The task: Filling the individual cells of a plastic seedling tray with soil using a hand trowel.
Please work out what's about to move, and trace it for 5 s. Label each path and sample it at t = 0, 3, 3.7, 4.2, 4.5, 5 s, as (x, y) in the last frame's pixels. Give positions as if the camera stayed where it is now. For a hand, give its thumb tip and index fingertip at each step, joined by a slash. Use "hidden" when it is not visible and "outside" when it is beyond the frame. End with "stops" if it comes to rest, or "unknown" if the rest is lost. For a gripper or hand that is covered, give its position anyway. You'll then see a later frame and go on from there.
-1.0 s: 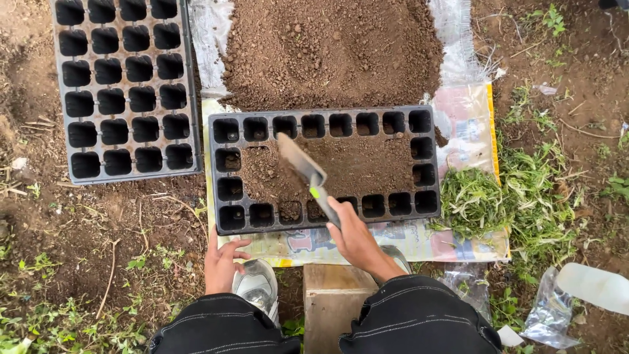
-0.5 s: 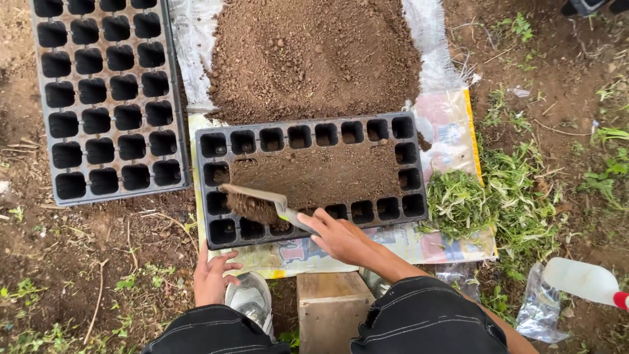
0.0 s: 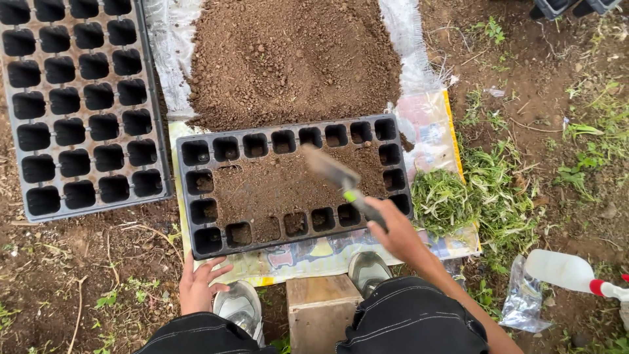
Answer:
gray hand trowel with green-accented handle: (345, 183) (360, 73) (350, 175) (397, 174) (352, 178) (323, 164)
right hand: (370, 224)/(362, 198) (378, 106)/(376, 93) (378, 212)/(371, 191) (410, 218)/(410, 198) (374, 224)/(369, 201) (349, 202)/(342, 184)

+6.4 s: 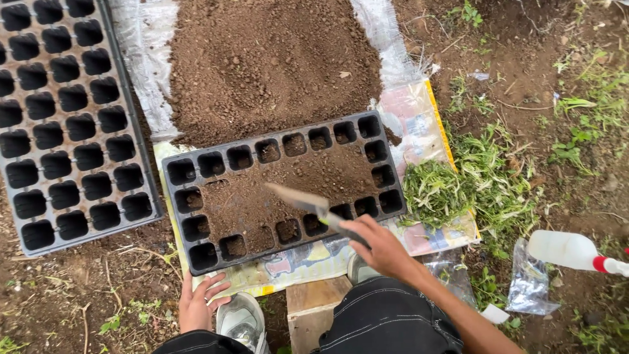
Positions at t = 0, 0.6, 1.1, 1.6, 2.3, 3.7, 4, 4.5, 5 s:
gray hand trowel with green-accented handle: (317, 206) (349, 151) (363, 196) (378, 157) (370, 146) (387, 188) (357, 189) (279, 217) (292, 196)
left hand: (205, 277)/(184, 273) (205, 276)/(185, 272) (207, 275)/(185, 273) (206, 277)/(183, 275) (205, 277)/(185, 272) (209, 288)/(201, 271) (202, 292)/(188, 276) (194, 304)/(181, 282) (202, 293)/(184, 284)
right hand: (352, 244)/(341, 225) (372, 186)/(367, 170) (392, 234)/(384, 215) (395, 195)/(392, 177) (384, 184)/(384, 165) (400, 234)/(406, 211) (360, 244)/(364, 218) (309, 256)/(305, 231) (321, 229)/(316, 209)

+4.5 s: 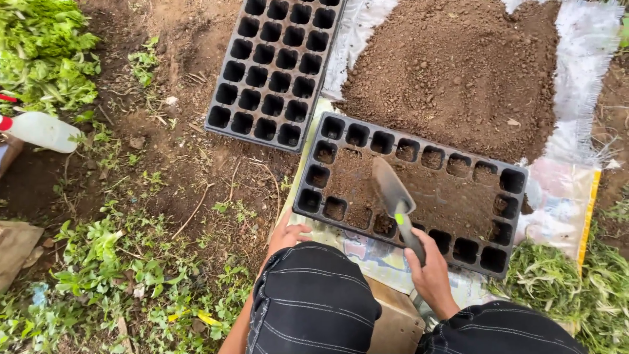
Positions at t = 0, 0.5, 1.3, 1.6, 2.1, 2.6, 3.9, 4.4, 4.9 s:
gray hand trowel with green-accented handle: (398, 205) (419, 195) (371, 198) (433, 194) (415, 208) (411, 206) (498, 79) (517, 85) (479, 183)
left hand: (297, 228)/(289, 207) (302, 225)/(289, 211) (303, 223)/(290, 208) (304, 225)/(290, 208) (308, 224)/(291, 206) (309, 224)/(293, 205) unknown
right hand: (408, 251)/(413, 230) (429, 236)/(434, 217) (395, 238)/(390, 217) (445, 238)/(447, 217) (435, 248)/(432, 228) (436, 247)/(430, 228) (498, 104)/(501, 101) (529, 121)/(525, 115) (503, 228)/(500, 209)

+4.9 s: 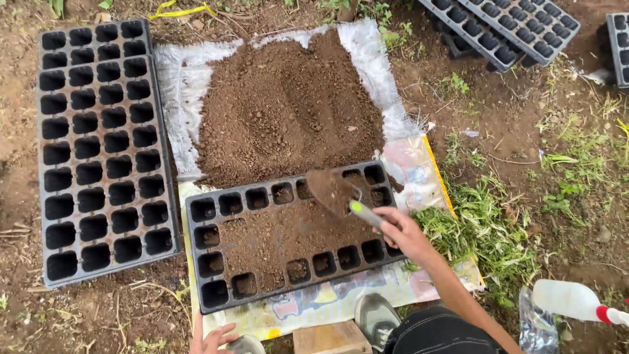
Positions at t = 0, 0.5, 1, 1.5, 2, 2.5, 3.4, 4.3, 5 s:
gray hand trowel with green-accented handle: (346, 200) (331, 229) (391, 211) (387, 232) (382, 199) (385, 202) (391, 191) (395, 190) (381, 196)
right hand: (380, 227)/(371, 212) (369, 252)/(360, 239) (412, 250)/(408, 235) (412, 273)/(408, 255) (401, 236)/(397, 219) (404, 237)/(399, 222) (407, 225)/(404, 208) (404, 222)/(403, 208) (393, 233)/(389, 217)

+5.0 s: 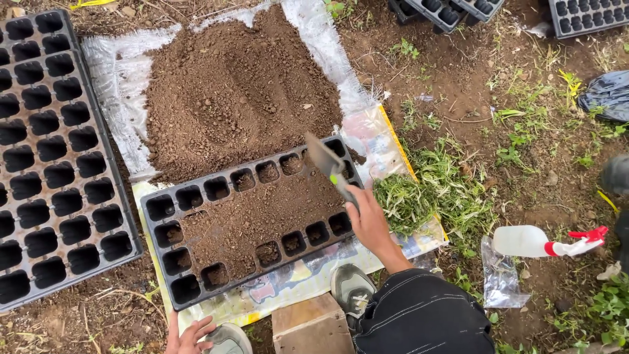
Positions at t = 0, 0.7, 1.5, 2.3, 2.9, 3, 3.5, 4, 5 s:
gray hand trowel with green-accented handle: (332, 169) (341, 169) (333, 173) (345, 182) (345, 184) (344, 183) (359, 175) (355, 194) (341, 175)
right hand: (347, 203)/(343, 188) (357, 202)/(353, 188) (356, 206)/(351, 191) (361, 217)/(359, 202) (361, 222)/(358, 205) (362, 220)/(359, 204) (374, 210)/(373, 195) (387, 224)/(378, 208) (378, 192)/(363, 178)

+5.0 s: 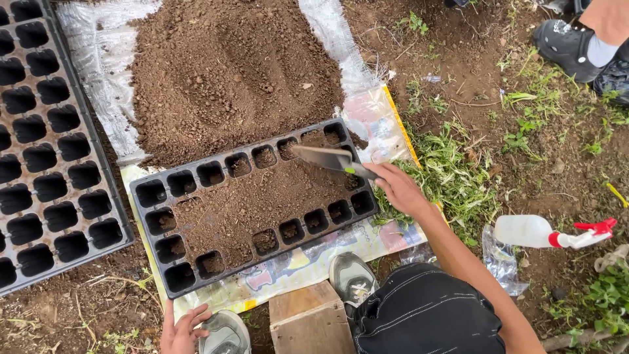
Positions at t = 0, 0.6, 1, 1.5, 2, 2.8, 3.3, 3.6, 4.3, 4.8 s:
gray hand trowel with green-accented handle: (341, 161) (352, 199) (350, 165) (311, 202) (331, 194) (288, 185) (284, 190) (272, 207) (300, 229) (283, 210)
right hand: (379, 180)/(364, 164) (392, 209)/(376, 197) (385, 188)/(376, 172) (347, 224)/(336, 206) (365, 222)/(355, 202) (312, 220)/(306, 200) (304, 228)/(301, 206) (299, 242)/(291, 221) (341, 245)/(325, 230) (322, 231)/(310, 216)

